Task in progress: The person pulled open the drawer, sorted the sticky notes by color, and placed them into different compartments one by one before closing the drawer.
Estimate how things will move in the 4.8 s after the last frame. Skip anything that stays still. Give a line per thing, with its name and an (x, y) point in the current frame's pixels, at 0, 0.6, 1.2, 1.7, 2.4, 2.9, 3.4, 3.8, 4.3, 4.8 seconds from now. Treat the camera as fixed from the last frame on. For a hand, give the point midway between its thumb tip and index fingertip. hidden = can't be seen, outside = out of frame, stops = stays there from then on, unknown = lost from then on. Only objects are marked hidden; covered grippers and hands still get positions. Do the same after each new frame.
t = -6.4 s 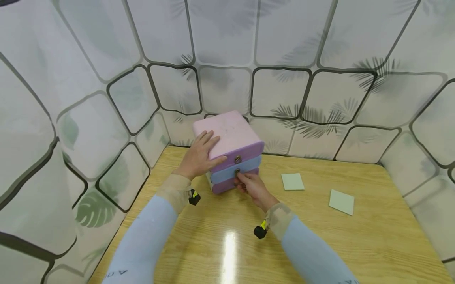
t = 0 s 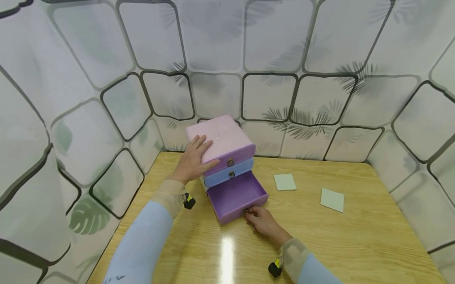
right hand: (245, 216) (245, 216) (249, 219) (261, 218) (267, 214) (271, 212) (278, 203) (286, 190) (291, 183) (290, 188)

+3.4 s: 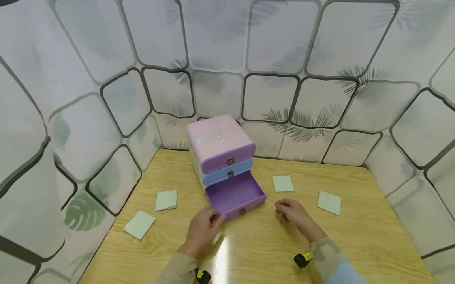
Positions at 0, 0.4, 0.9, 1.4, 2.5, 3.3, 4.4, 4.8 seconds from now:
pale green sticky note pad: (283, 184) (283, 184) (283, 184) (282, 183) (281, 183) (282, 184) (266, 172) (257, 177)
right hand: (276, 204) (285, 192) (290, 184) (288, 189) (286, 188) (289, 186) (275, 169) (265, 173)

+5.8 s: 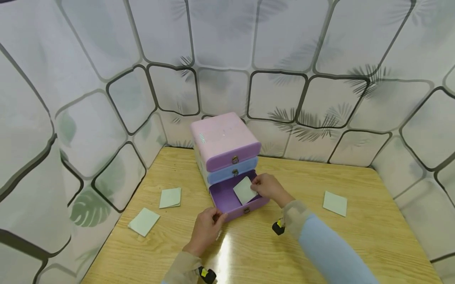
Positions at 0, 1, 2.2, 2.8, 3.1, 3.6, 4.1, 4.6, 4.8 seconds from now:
pale green sticky note pad: (245, 190) (241, 196) stops
right hand: (252, 186) (255, 193) (253, 197) (252, 197) (252, 198) (257, 187) (307, 182) (336, 196) (341, 199)

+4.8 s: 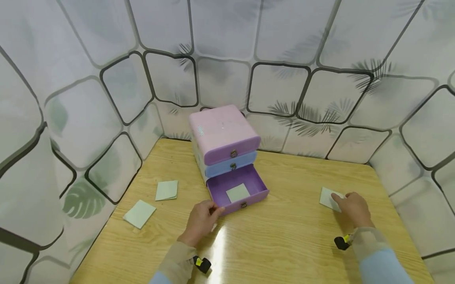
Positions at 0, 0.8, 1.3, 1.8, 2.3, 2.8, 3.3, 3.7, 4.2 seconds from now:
pale green sticky note pad: (330, 199) (330, 197) (329, 197) (329, 197) (328, 195) (325, 194) (314, 185) (300, 177) (279, 172)
right hand: (338, 195) (331, 205) (333, 200) (333, 199) (333, 195) (335, 192) (324, 181) (309, 171) (287, 167)

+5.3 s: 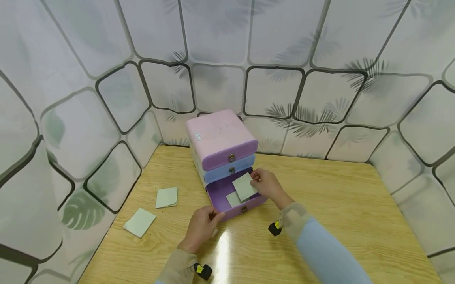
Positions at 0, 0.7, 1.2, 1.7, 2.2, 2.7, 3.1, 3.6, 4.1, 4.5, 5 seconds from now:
pale green sticky note pad: (245, 187) (240, 193) (238, 194) (237, 196) stops
left hand: (221, 217) (221, 217) (221, 217) (221, 216) (221, 216) (221, 217) (221, 216) (222, 216) (221, 217) (221, 214) (198, 206)
right hand: (251, 179) (246, 186) (246, 189) (250, 192) (249, 193) (244, 191) (249, 193) (260, 195) stops

